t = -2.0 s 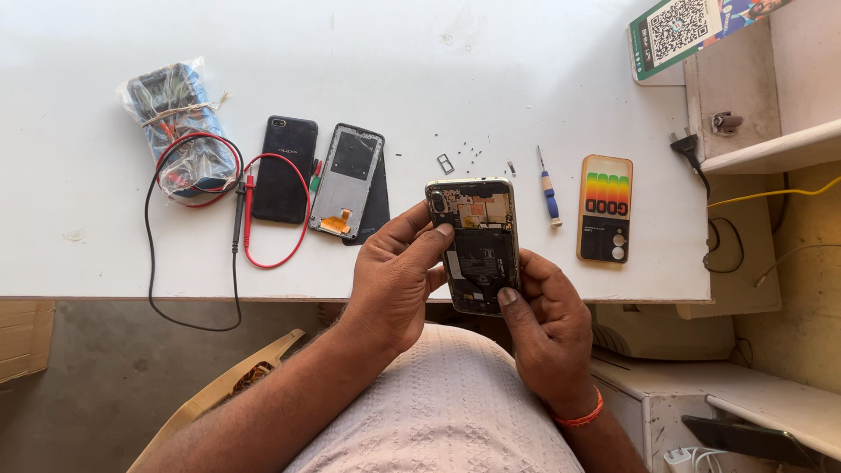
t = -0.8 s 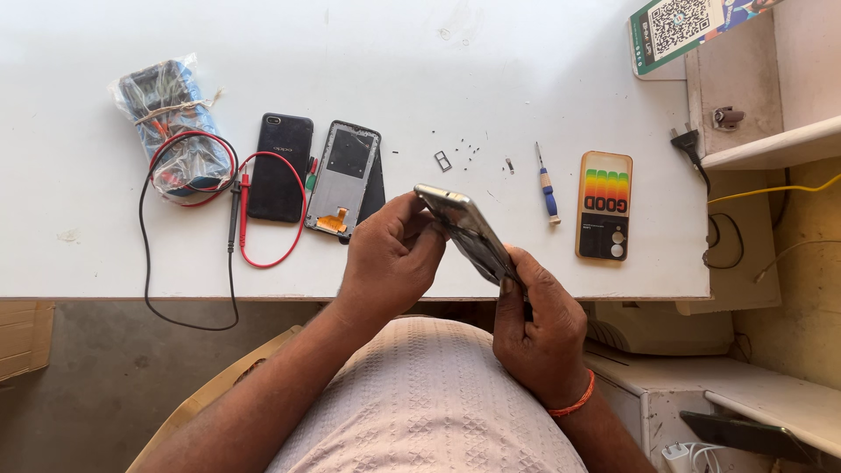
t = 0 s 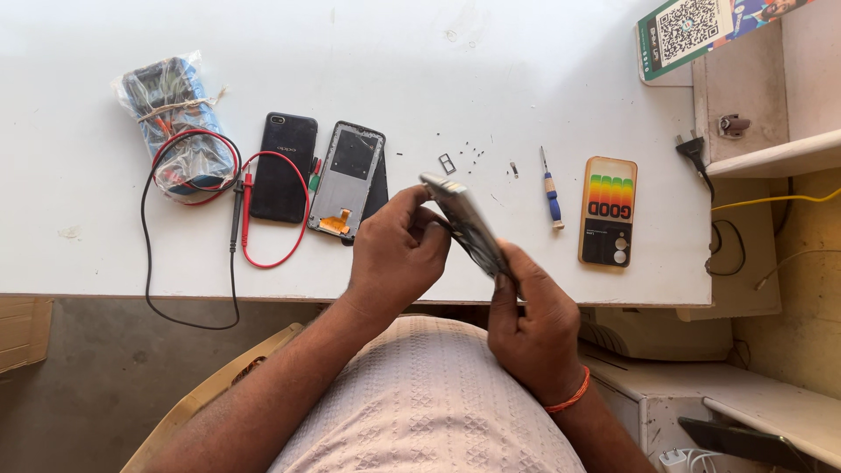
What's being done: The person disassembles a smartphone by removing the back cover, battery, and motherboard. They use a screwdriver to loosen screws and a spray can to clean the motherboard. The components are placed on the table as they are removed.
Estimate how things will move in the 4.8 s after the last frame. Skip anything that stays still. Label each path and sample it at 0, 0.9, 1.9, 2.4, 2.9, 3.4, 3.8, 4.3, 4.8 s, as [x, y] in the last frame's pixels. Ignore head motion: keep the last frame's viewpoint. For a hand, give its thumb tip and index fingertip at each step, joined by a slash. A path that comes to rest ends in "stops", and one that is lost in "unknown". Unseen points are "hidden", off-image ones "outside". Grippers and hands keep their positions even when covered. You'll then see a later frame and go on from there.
opened smartphone: [467, 227] [512, 207] [455, 215] [451, 216] [460, 228] [465, 243] [459, 258] [452, 260] [440, 238]
black phone battery: [477, 244] [505, 224] [460, 228] [456, 230] [462, 238] [465, 249] [459, 270] [454, 274] [481, 282]
left hand: [440, 225]/[440, 196] [424, 223]/[458, 240] [407, 203]/[462, 204] [439, 222]/[454, 213] [451, 255]/[459, 223] [453, 264]/[463, 231] [440, 232]/[479, 243] [429, 217]/[483, 237] [402, 193]/[473, 218]
right hand: [502, 273]/[507, 238] [530, 255]/[527, 214] [448, 273]/[468, 255] [498, 276]/[488, 247] [471, 242]/[484, 197] [474, 252]/[497, 226] [483, 240]/[495, 234] [484, 246]/[491, 242] [503, 285]/[507, 268]

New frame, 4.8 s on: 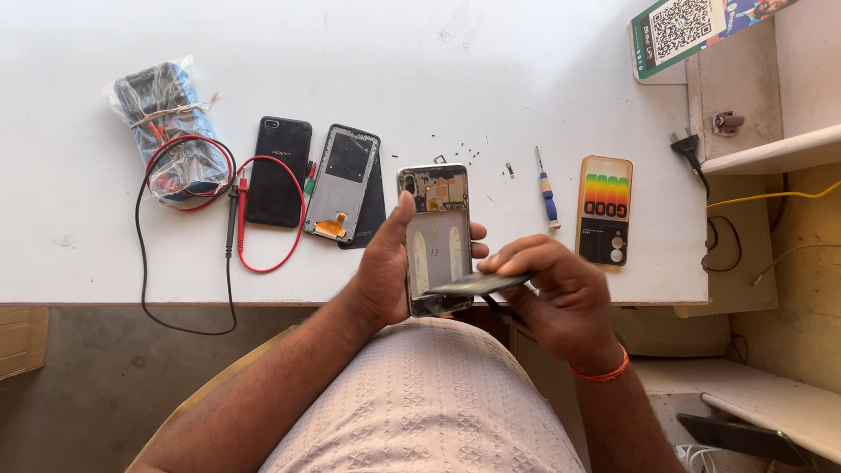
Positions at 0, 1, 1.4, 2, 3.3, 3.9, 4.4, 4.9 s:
opened smartphone: [436, 239] [439, 239] [428, 229] [431, 231] [425, 236] [420, 237] stops
black phone battery: [478, 284] [523, 245] stops
left hand: [398, 195]/[469, 219] [387, 191]/[468, 197] [373, 188]/[451, 185] [375, 186]/[455, 187] [366, 191]/[445, 185] [375, 196]/[437, 196] [379, 202]/[433, 206] [378, 203]/[431, 204]
right hand: [500, 286]/[504, 269] [508, 258]/[524, 231] [435, 318]/[447, 289] [431, 308]/[444, 294] [441, 317]/[449, 307] [446, 291]/[452, 272] [448, 278]/[451, 274] [449, 277]/[451, 273]

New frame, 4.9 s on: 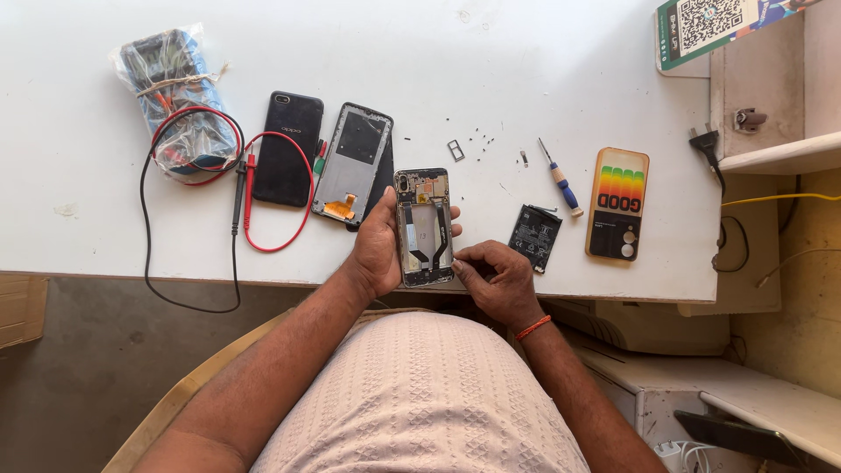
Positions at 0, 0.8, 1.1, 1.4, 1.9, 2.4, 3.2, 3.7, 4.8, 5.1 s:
opened smartphone: [424, 227] [430, 232] [434, 235] [434, 240] [440, 247] [439, 254] [438, 254] [438, 252] stops
black plastic motherboard cover: hidden hidden hidden hidden hidden hidden hidden hidden [498, 184] [506, 212]
left hand: [387, 188]/[440, 191] [422, 200]/[450, 211] [433, 218]/[442, 218] [439, 223]/[445, 215] [444, 228]/[448, 220] [448, 232]/[451, 227] [444, 236]/[450, 230] [450, 233]/[450, 231] [442, 226]/[450, 217] [441, 229]/[450, 221]
right hand: [455, 266]/[457, 262] [461, 259]/[462, 257] [467, 245]/[466, 238] [445, 220]/[450, 202] [436, 215]/[437, 193] [446, 217]/[454, 202] [443, 220]/[442, 201] [442, 215]/[454, 201] [494, 185]/[493, 173] [502, 216]/[506, 203]

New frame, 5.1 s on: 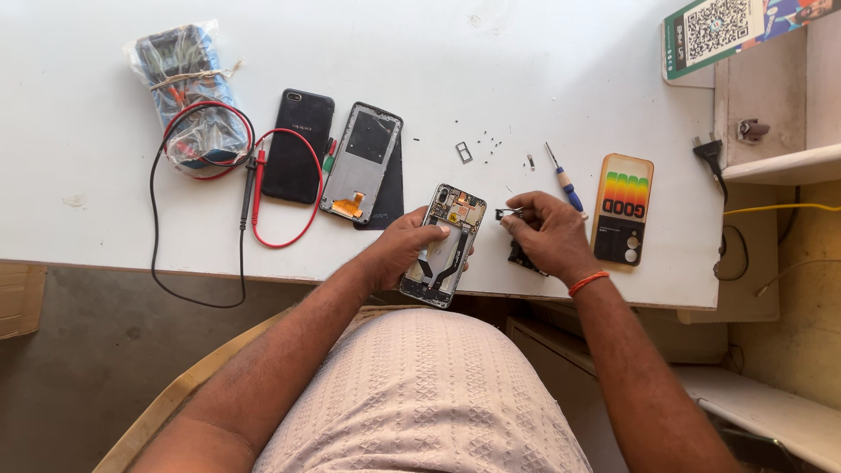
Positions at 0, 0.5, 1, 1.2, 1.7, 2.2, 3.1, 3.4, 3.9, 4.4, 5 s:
opened smartphone: [443, 247] [439, 250] [441, 255] [442, 254] [444, 258] [445, 261] [445, 265] [443, 265] [442, 263] [440, 258] [441, 255]
left hand: [446, 231]/[455, 223] [447, 234]/[457, 226] [452, 241]/[456, 238] [453, 243]/[457, 238] [454, 249]/[463, 240] [452, 253]/[463, 243] [452, 260]/[463, 251] [452, 260]/[460, 251] [452, 254]/[463, 244] [447, 246]/[451, 238] [463, 247]/[457, 238]
right hand: [506, 219]/[511, 206] [457, 216]/[461, 195] [456, 214]/[462, 204] [460, 216]/[467, 205] [476, 213]/[471, 210] [479, 220]/[470, 216] [478, 230]/[475, 221] [478, 231]/[474, 222] [488, 223]/[481, 213] [491, 248]/[496, 229] [450, 273]/[492, 214]

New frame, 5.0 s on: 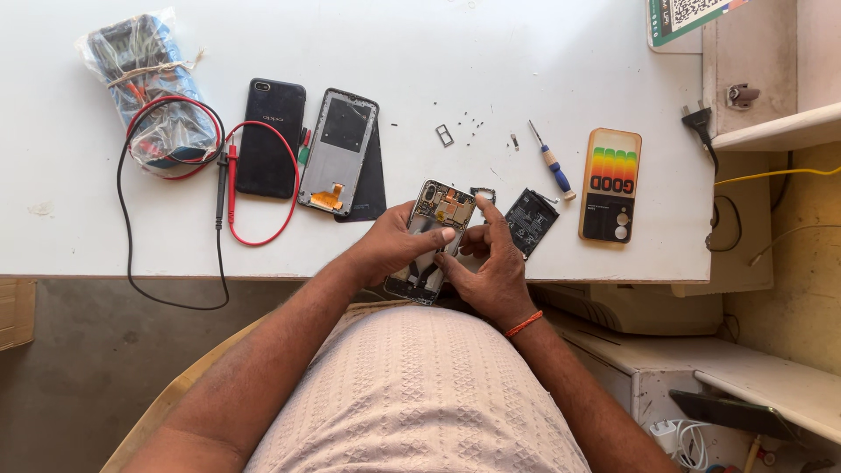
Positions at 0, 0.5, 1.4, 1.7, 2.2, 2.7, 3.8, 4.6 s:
blue-handled screwdriver: [552, 162] [552, 162] [558, 148] [537, 177] [525, 212] [520, 209] [528, 188] [523, 186]
left hand: [451, 234]/[446, 225] [446, 243]/[442, 225] [438, 246]/[441, 224] [437, 245]/[441, 223] [435, 244]/[439, 222] [434, 246]/[440, 221] [449, 244]/[447, 231] [456, 252]/[450, 243]
right hand: [440, 260]/[479, 198] [456, 247]/[479, 201] [558, 161]/[563, 153] [540, 198]/[533, 169] [528, 214]/[520, 205] [524, 206]/[513, 203] [532, 164]/[519, 191] [517, 160]/[514, 196]

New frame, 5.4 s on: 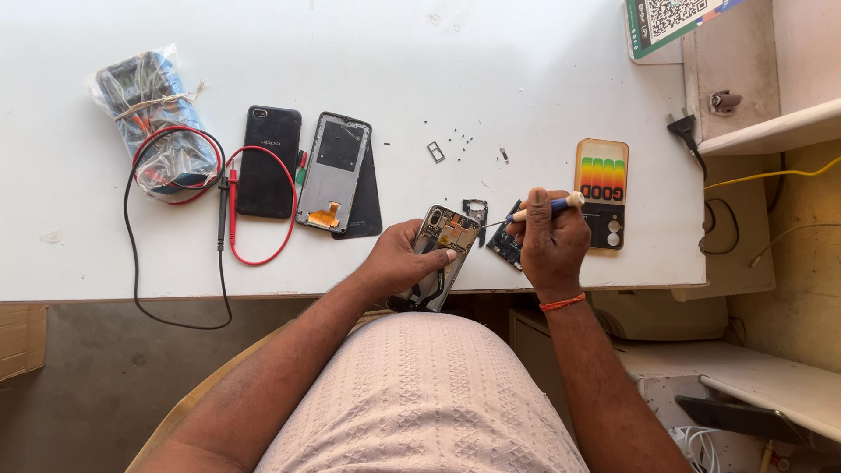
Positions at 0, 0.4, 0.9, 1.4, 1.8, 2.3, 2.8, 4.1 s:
blue-handled screwdriver: [530, 213] [525, 206] [520, 198] [517, 195] [514, 197] [513, 206] [517, 201] [512, 224]
right hand: [535, 195]/[526, 207] [532, 181]/[519, 208] [523, 169]/[514, 204] [515, 166]/[510, 202] [509, 171]/[507, 201] [516, 175]/[511, 206] [521, 169]/[515, 201] [514, 202]/[500, 226]

